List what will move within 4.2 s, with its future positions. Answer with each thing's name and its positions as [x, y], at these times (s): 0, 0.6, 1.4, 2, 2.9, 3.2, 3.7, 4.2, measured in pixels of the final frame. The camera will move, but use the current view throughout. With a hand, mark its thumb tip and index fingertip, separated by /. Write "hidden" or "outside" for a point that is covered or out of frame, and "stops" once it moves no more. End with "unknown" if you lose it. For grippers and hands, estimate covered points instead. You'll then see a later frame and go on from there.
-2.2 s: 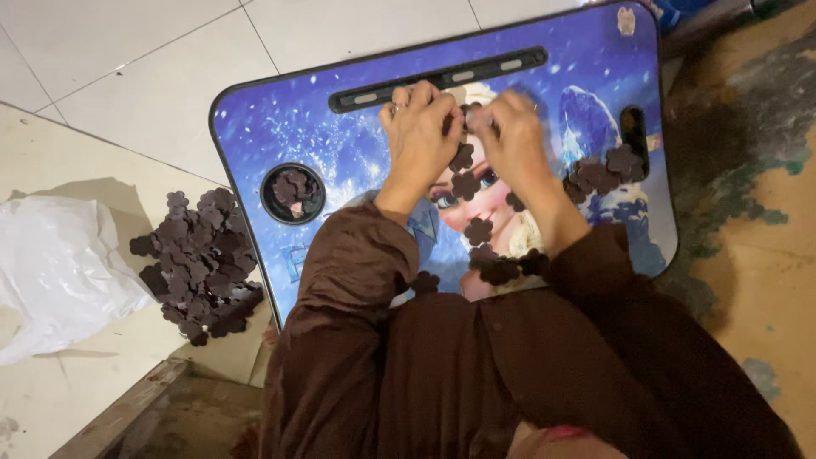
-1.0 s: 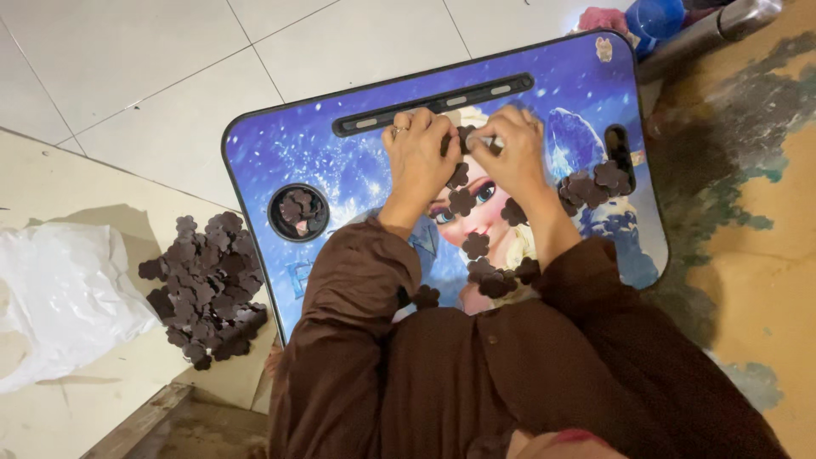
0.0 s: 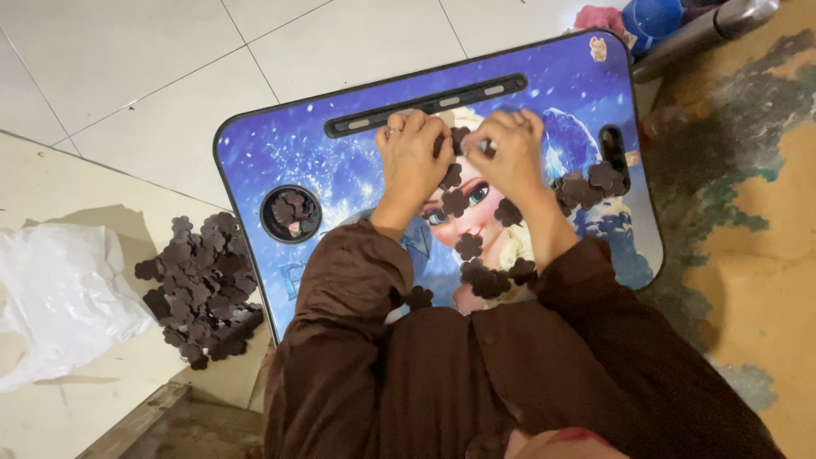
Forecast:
small crumpled grey cloth: [472, 147] [491, 122] [474, 154] [476, 149] [480, 157] [475, 152] [487, 171] [486, 151]
dark brown flower-shaped cutout: [459, 139] [462, 144] [460, 146] [465, 149] [469, 147] stops
left hand: [449, 141]/[444, 137] [452, 143]/[451, 139] [455, 158]/[455, 144] [459, 160]/[458, 146] [460, 158]/[458, 145] stops
right hand: [472, 145]/[477, 145] [482, 126]/[488, 125] [469, 150]/[479, 150] [475, 150]/[483, 149] [481, 161]/[483, 159] [475, 159]/[482, 152] [488, 167]/[492, 166] [490, 156]/[495, 154]

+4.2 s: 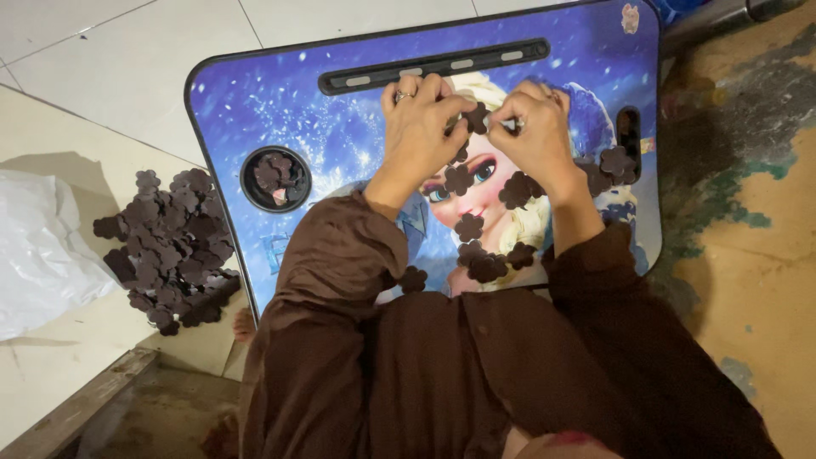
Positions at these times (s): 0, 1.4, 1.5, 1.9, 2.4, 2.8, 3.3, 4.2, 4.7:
small crumpled grey cloth: [491, 121] [517, 99] [485, 120] [494, 109] [474, 120] [474, 126] [542, 103] [492, 161] [488, 155]
dark brown flower-shaped cutout: [476, 119] [473, 126] [471, 129] [468, 137] [468, 137] [468, 137] [466, 137] [467, 145] [471, 143]
left hand: [464, 127]/[470, 111] [464, 139]/[472, 118] [462, 140]/[474, 115] [463, 146]/[470, 105] [462, 158]/[468, 113] [463, 163]/[470, 125] [481, 151]/[471, 137] [470, 152]/[469, 145] [475, 146]/[461, 149]
right hand: [494, 127]/[500, 125] [510, 101]/[514, 98] [492, 117]/[495, 115] [482, 113]/[488, 115] [462, 116]/[470, 117] [474, 117]/[480, 120] [550, 80]/[547, 70] [494, 157]/[498, 153] [484, 154]/[493, 151]

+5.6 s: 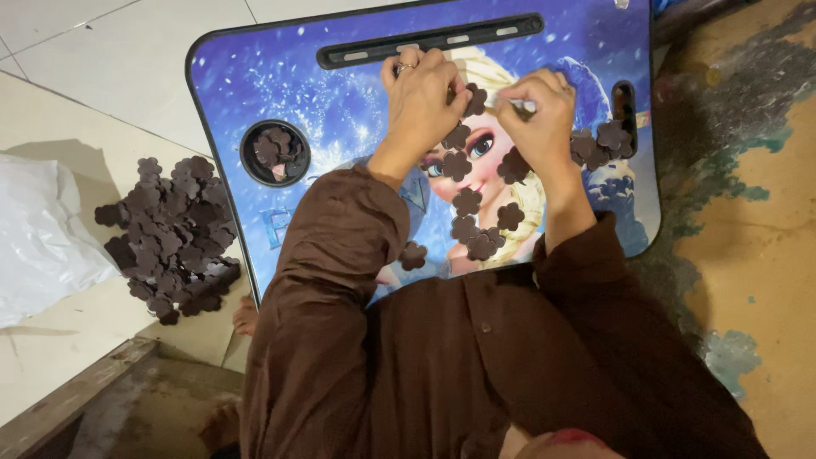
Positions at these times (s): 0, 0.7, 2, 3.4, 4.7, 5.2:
small crumpled grey cloth: [500, 103] [527, 79] [482, 103] [474, 98] [501, 101] [491, 100]
left hand: [469, 94]/[454, 96] [482, 110]/[486, 105] [472, 109]/[474, 86] [470, 109]/[480, 65] [475, 99]/[480, 82] [471, 97]/[477, 82]
right hand: [491, 106]/[499, 103] [525, 79]/[533, 76] [485, 104]/[491, 98] [481, 90]/[487, 88] [496, 102]/[503, 99] [493, 101]/[500, 100]

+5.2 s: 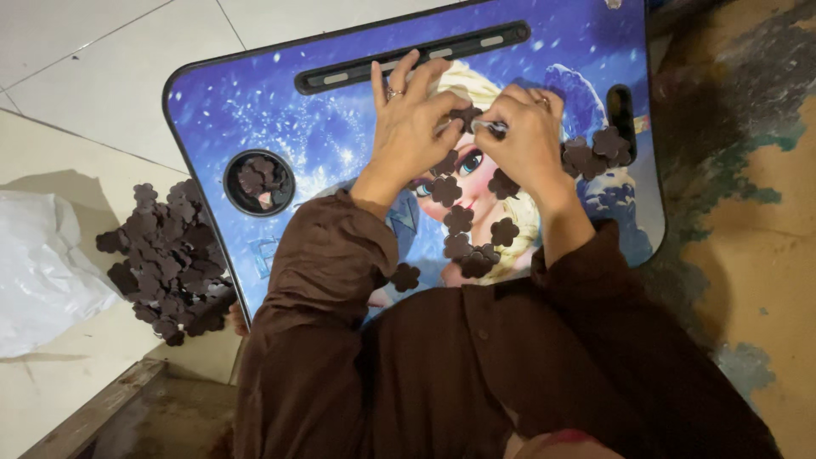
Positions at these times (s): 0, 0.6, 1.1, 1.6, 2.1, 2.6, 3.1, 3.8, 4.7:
small crumpled grey cloth: [478, 126] [484, 133] [606, 81] [574, 105] [577, 102] [590, 82] [587, 115] [626, 121] [468, 137]
left hand: [457, 126]/[462, 110] [448, 122]/[460, 116] [551, 122]/[563, 53] [596, 122]/[576, 97] [569, 89]/[561, 90] [585, 110]/[588, 73] [578, 119]/[576, 113] [609, 124]/[593, 98] [444, 132]/[455, 125]
right hand: [481, 128]/[489, 126] [487, 128]/[492, 125] [621, 87]/[653, 60] [600, 106]/[611, 93] [585, 109]/[603, 89] [611, 95]/[632, 79] [582, 123]/[599, 96] [655, 134]/[662, 113] [467, 146]/[469, 139]

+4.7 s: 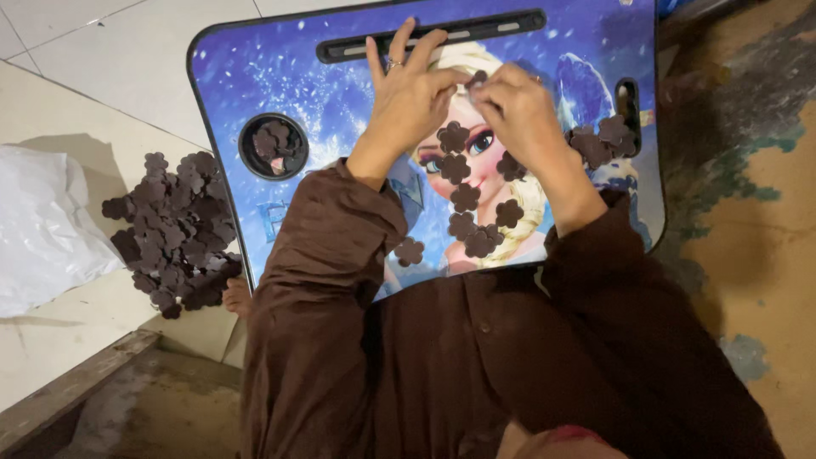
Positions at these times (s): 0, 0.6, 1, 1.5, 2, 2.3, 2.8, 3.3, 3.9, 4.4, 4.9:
small crumpled grey cloth: [477, 93] [478, 96] [486, 80] [482, 93] [483, 75] [519, 55] [471, 82] [489, 73] [486, 64] [505, 55] [511, 50]
left hand: [453, 89]/[464, 82] [466, 86]/[465, 79] [469, 84]/[463, 81] [466, 82]/[459, 79] [465, 81]/[459, 76] [471, 92]/[464, 77] [460, 89]/[459, 71] [459, 92]/[460, 69] [458, 98]/[460, 77] [458, 97]/[462, 59] [461, 98]/[472, 61]
right hand: [475, 103]/[477, 94] [485, 105]/[487, 94] [495, 85]/[496, 70] [485, 97]/[486, 93] [491, 84]/[491, 72] [521, 58]/[520, 54] [474, 91]/[477, 76] [488, 76]/[494, 72] [493, 68]/[498, 66] [502, 60]/[507, 59] [511, 53]/[517, 52]

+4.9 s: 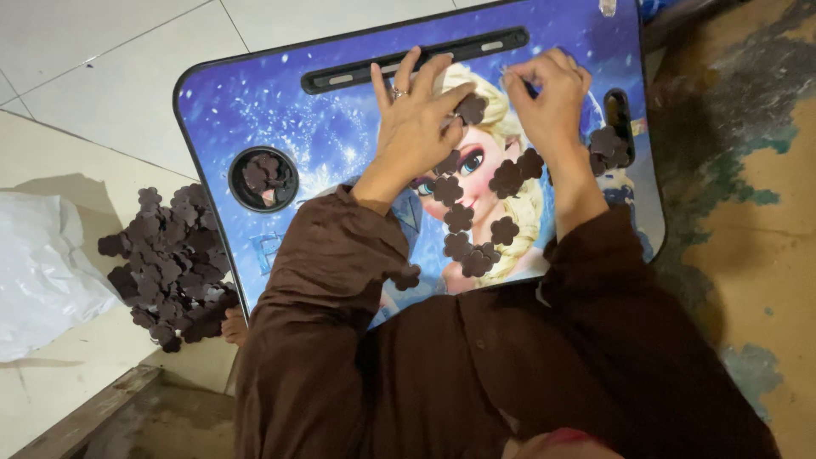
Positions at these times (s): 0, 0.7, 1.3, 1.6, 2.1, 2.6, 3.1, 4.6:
small crumpled grey cloth: [506, 73] [491, 97] [507, 99] [477, 114] [467, 116] [503, 96] [494, 100] [495, 90]
left hand: [458, 124]/[468, 87] [459, 118]/[455, 117] [456, 117]/[455, 115] [456, 117]/[453, 115] [461, 116]/[452, 117] [462, 121]/[454, 119] [461, 113]/[459, 103] [460, 118]/[463, 101]
right hand: [507, 76]/[512, 75] [487, 96]/[491, 95] [496, 105]/[500, 100] [481, 119]/[488, 114] [477, 114]/[480, 107] [493, 101]/[497, 99] [494, 105]/[494, 101] [499, 89]/[500, 82]

